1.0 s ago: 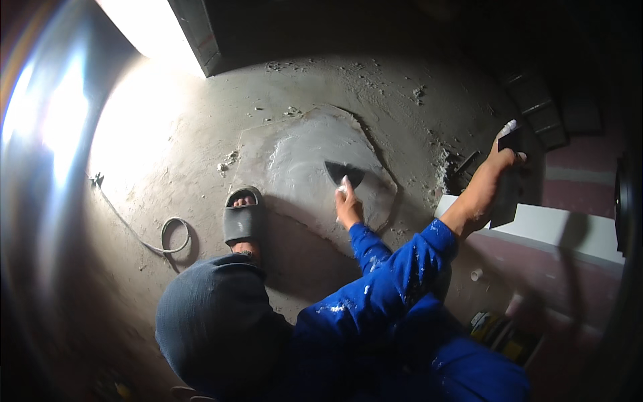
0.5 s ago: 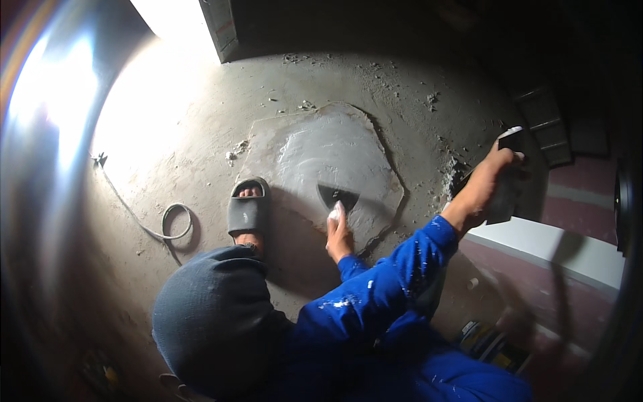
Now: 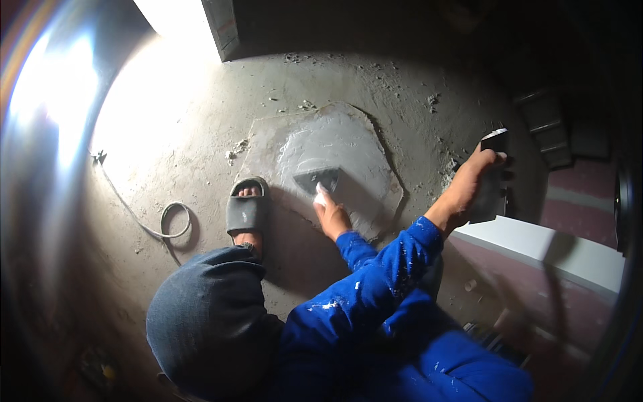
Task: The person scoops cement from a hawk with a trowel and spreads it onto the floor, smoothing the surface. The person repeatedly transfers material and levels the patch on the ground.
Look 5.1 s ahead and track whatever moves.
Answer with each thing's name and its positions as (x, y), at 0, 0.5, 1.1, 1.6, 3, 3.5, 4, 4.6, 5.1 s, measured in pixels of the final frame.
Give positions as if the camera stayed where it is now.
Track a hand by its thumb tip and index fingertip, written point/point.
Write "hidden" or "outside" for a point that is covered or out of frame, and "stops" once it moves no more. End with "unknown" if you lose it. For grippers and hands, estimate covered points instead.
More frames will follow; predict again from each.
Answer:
putty knife with handle: (318, 185) (316, 155) (337, 174) hidden (471, 246) (464, 221) (456, 216) (460, 215) (463, 188)
flat rectangular metal hawk plate: (490, 179) (469, 159) (478, 170) (456, 147) (488, 224) (458, 177) (447, 174) (387, 201) (302, 228)
left hand: (494, 152)/(510, 158) (473, 132)/(493, 137) (483, 141)/(503, 152) (437, 116)/(445, 121) (497, 213)/(492, 206) (464, 163)/(452, 157) (449, 170)/(446, 167) (383, 182)/(382, 185) (297, 209)/(293, 212)
right hand: (316, 200)/(322, 180) (312, 171)/(318, 153) (334, 183)/(342, 168) (402, 149)/(392, 151) (477, 229)/(468, 214) (477, 224)/(462, 224) (462, 224)/(451, 222) (469, 213)/(465, 213) (470, 194)/(463, 193)

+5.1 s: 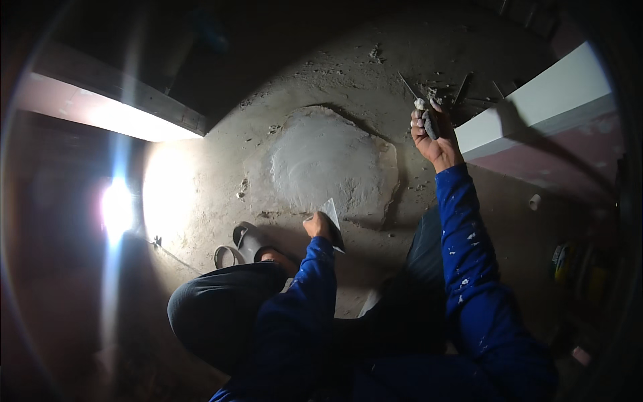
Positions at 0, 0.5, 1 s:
flat rectangular metal hawk plate: (333, 225) (356, 232) (353, 220)
left hand: (319, 212)/(320, 216) (340, 217)/(340, 220) (343, 211)/(344, 212)

